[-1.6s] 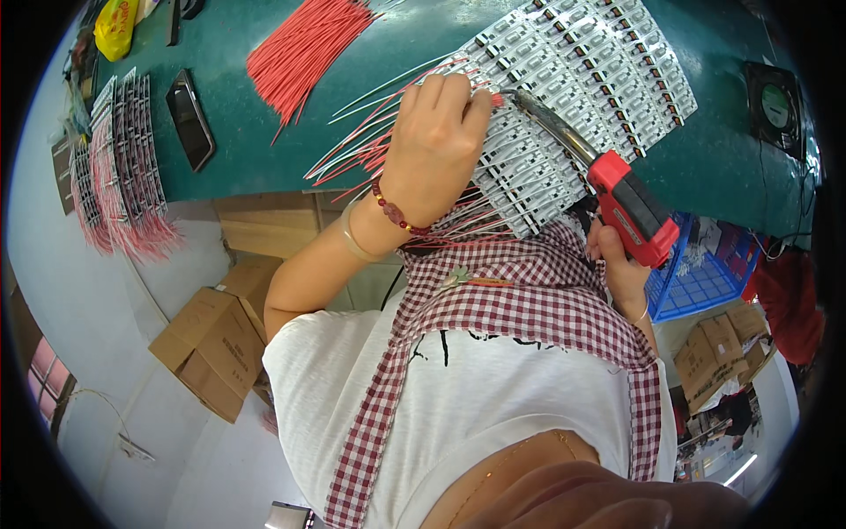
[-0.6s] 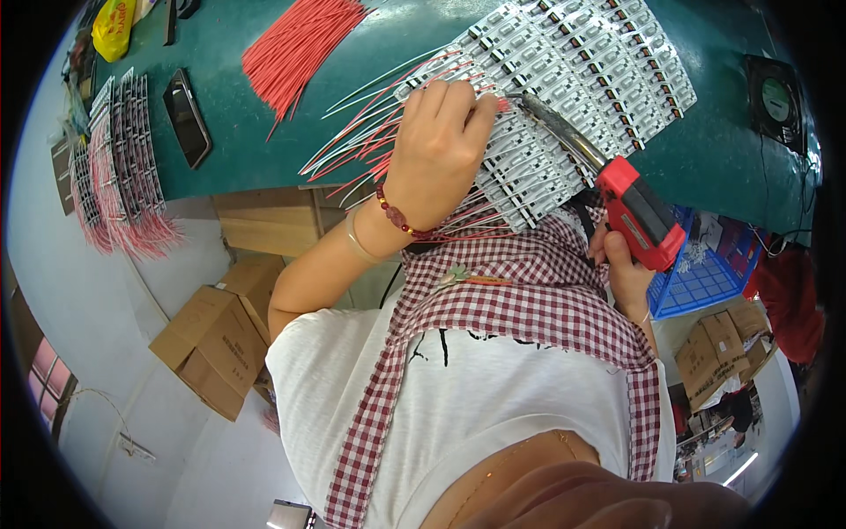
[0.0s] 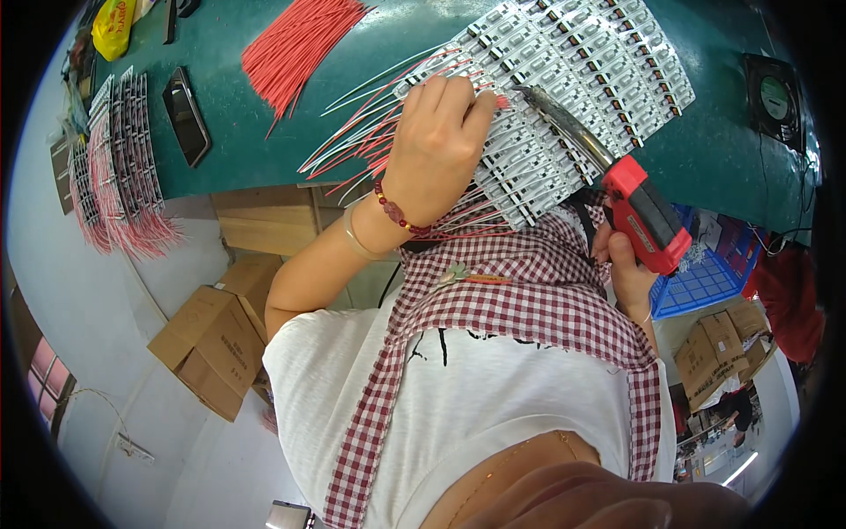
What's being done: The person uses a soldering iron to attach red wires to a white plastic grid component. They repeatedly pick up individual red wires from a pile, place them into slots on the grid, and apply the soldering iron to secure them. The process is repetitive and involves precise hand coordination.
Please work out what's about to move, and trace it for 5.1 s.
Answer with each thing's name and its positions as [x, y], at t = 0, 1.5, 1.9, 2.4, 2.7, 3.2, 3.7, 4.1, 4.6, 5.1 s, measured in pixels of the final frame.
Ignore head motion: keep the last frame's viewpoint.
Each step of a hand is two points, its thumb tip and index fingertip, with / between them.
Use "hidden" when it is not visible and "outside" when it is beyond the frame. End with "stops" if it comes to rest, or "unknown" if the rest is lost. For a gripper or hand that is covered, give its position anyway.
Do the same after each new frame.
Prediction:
red soldering gun: [632, 192] [638, 197] [621, 188] [623, 190] [637, 191] [801, 270] [815, 259] [656, 204] [625, 211] [629, 215]
small bunch of red wires: [447, 120] [449, 117] [450, 120] [449, 119] [450, 119] [448, 112] [449, 107] [462, 128] stops
left hand: [474, 119]/[492, 98] [473, 116]/[489, 97] [474, 117]/[490, 99] [471, 117]/[490, 98] [472, 117]/[492, 98] [479, 120]/[490, 106] [476, 113]/[488, 102] [484, 130]/[509, 109] [487, 129]/[507, 112] [492, 126]/[506, 114]
right hand: [606, 236]/[605, 206] [616, 235]/[608, 233] [599, 230]/[602, 208] [601, 232]/[600, 214] [612, 234]/[615, 199] [785, 290]/[783, 253] [805, 248]/[800, 221] [640, 243]/[636, 213] [600, 246]/[604, 233] [599, 249]/[602, 233]

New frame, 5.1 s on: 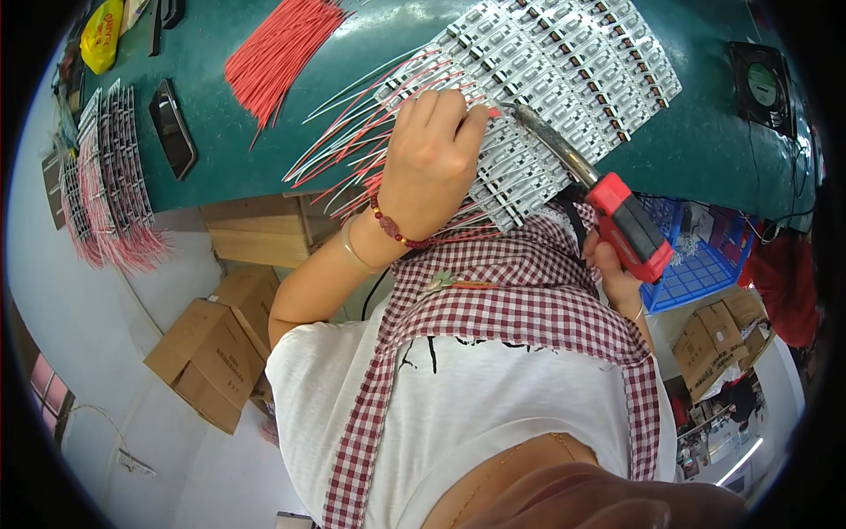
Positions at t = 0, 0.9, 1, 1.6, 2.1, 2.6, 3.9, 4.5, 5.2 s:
red soldering gun: [615, 209] [618, 215] [620, 216] [618, 217] [623, 221] [611, 213] [622, 224] [630, 232] [622, 235]
small bunch of red wires: [439, 132] [449, 143] [449, 143] [451, 143] [453, 142] [451, 140] [459, 150] [458, 149] [465, 157]
left hand: [468, 126]/[482, 113] [472, 143]/[492, 119] [474, 143]/[494, 119] [474, 144]/[495, 118] [473, 142]/[494, 121] [474, 141]/[490, 121] [484, 153]/[503, 126] [483, 148]/[502, 126] [489, 156]/[512, 140]
right hand: [586, 245]/[587, 228] [593, 253]/[586, 251] [594, 253]/[588, 251] [593, 254]/[589, 254] [593, 255]/[590, 237] [585, 250]/[583, 238] [593, 258]/[590, 251] [603, 268]/[597, 248] [594, 267]/[594, 251]

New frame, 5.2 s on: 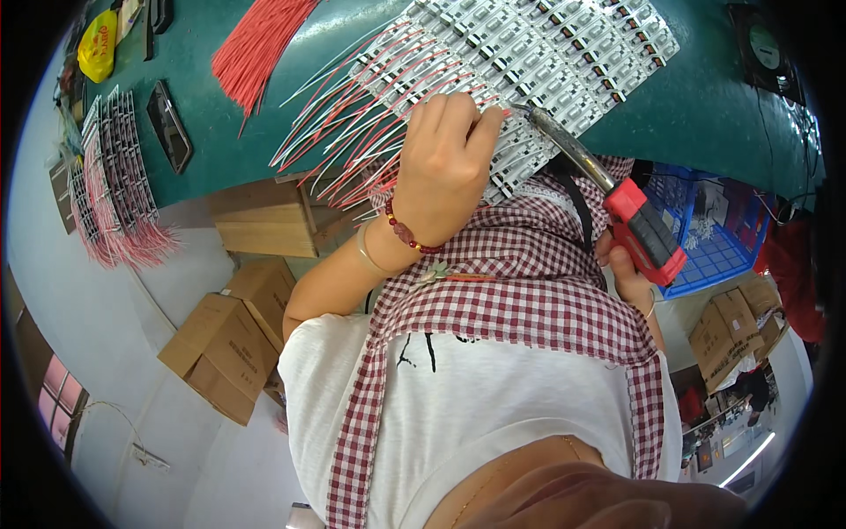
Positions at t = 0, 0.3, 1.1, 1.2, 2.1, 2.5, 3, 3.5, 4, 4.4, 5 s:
red soldering gun: [631, 214] [636, 217] [637, 217] [640, 217] [626, 222] [637, 228] [634, 231] [625, 227] [622, 226] [635, 228] [626, 231]
small bunch of red wires: [452, 132] [451, 130] [452, 132] [452, 131] [457, 136] [458, 135] [465, 145] [466, 141] [466, 136] [464, 131] [475, 144]
left hand: [478, 130]/[500, 112] [479, 129]/[497, 111] [486, 124]/[497, 117] [486, 122]/[493, 117] [491, 132]/[506, 123] [492, 128]/[501, 122] [496, 141]/[511, 132] [499, 138]/[513, 131] [503, 136]/[511, 131] [501, 130]/[507, 124] [509, 139]/[511, 141]
right hand: [601, 248]/[601, 231] [604, 253]/[600, 237] [603, 250]/[602, 234] [611, 255]/[604, 237] [600, 252]/[600, 235] [604, 266]/[598, 242] [604, 261]/[600, 245] [598, 258]/[595, 244] [596, 250]/[597, 239] [606, 258]/[601, 245] [598, 260]/[597, 246]

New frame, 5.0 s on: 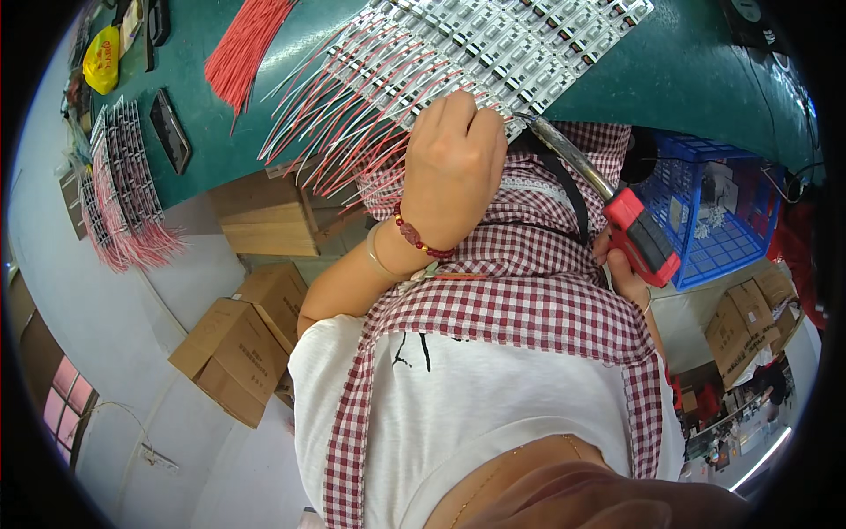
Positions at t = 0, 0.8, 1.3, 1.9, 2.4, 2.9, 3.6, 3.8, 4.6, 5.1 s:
red soldering gun: [628, 220] [640, 224] [672, 192] [683, 185] [681, 188] [643, 215] [634, 222] [634, 221] [681, 205] [726, 142]
white plastic grid panel: [488, 32] [488, 32] [488, 32] [488, 32] [488, 32] [488, 32] [488, 32] [488, 32] [482, 32] [454, 58]
single red wire: hidden hidden hidden hidden [260, 38] [460, 133] [465, 133] [466, 132] hidden hidden
left hand: [492, 125]/[493, 127] [493, 122]/[489, 126] [361, 39]/[344, 29] [259, 19]/[252, 20] [292, 10]/[288, 3] [498, 118]/[495, 117] unknown
right hand: [599, 251]/[598, 237] [608, 257]/[603, 239] [654, 230]/[641, 184] [665, 225]/[650, 176] [660, 229]/[645, 180] [627, 250]/[610, 216] [606, 252]/[600, 240] [609, 251]/[601, 242] [664, 244]/[642, 192] [722, 188]/[684, 129]

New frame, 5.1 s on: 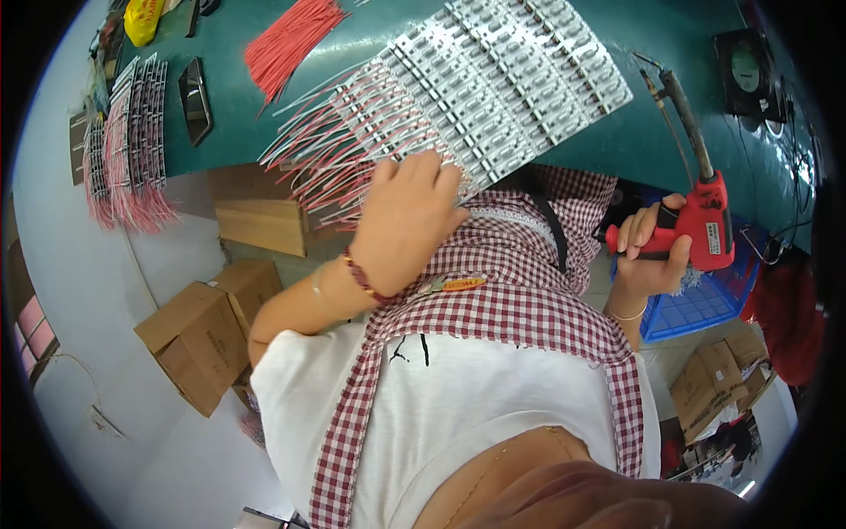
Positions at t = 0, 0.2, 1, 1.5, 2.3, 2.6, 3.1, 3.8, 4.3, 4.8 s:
red soldering gun: [705, 205] [705, 200] [721, 198] [717, 192] [628, 127] [599, 115] [584, 132] [595, 157] [610, 164] [597, 177]
small bunch of white wires: hidden hidden outside outside [353, 66] [371, 78] [375, 78] [383, 78] [382, 79] [397, 91]
left hand: [456, 203]/[450, 180] [442, 11]/[433, 0] outside outside [406, 57]/[418, 41] [420, 68]/[439, 48] [422, 72]/[441, 53] [430, 81]/[452, 61] [432, 81]/[453, 61] [443, 94]/[462, 72]
right hand: [695, 244]/[668, 191] [697, 237]/[671, 188] [713, 236]/[685, 185] [708, 236]/[677, 184] [627, 173]/[600, 148] [579, 162]/[575, 158] [556, 182]/[566, 184] [564, 205]/[564, 205] [577, 209]/[580, 177] [570, 221]/[572, 205]

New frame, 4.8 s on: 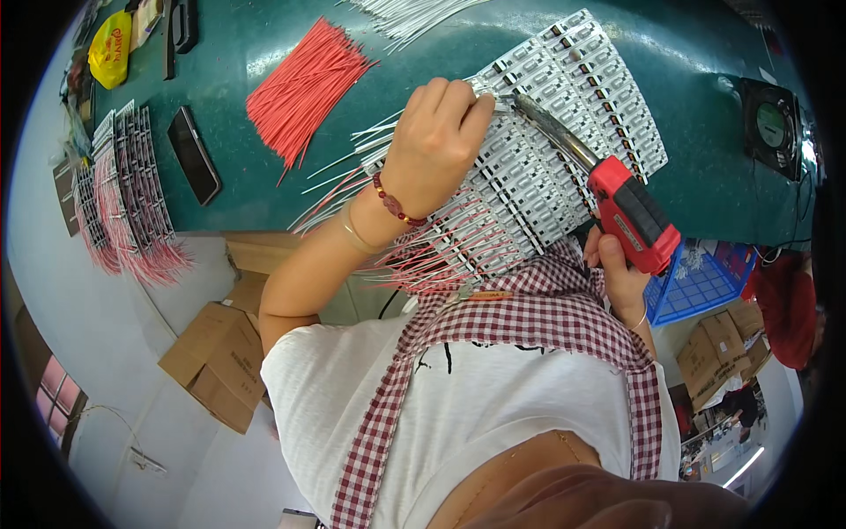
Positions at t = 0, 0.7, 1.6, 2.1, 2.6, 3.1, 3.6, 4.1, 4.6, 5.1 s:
red soldering gun: [617, 194] [627, 202] [624, 208] [618, 212] [627, 224] [628, 226] [620, 221] [624, 220] [625, 227] [618, 228]
small bunch of white wires: [422, 122] [421, 119] [432, 129] [435, 131] [444, 143] [444, 143] [444, 139] [444, 139] [450, 148] [452, 149]
left hand: [469, 121]/[489, 99] [473, 122]/[486, 102] [478, 139]/[494, 112] [480, 136]/[499, 112] [485, 149]/[506, 122] [490, 145]/[506, 123] [488, 143]/[505, 121] [491, 144]/[507, 120] [496, 152]/[515, 129] [499, 152]/[517, 131]
right hand: [595, 238]/[594, 219] [604, 248]/[603, 207] [596, 248]/[597, 213] [590, 249]/[592, 229] [599, 261]/[596, 242] [598, 261]/[593, 247] [589, 257]/[587, 246] [592, 257]/[591, 245] [598, 263]/[592, 254] [592, 259]/[590, 256]

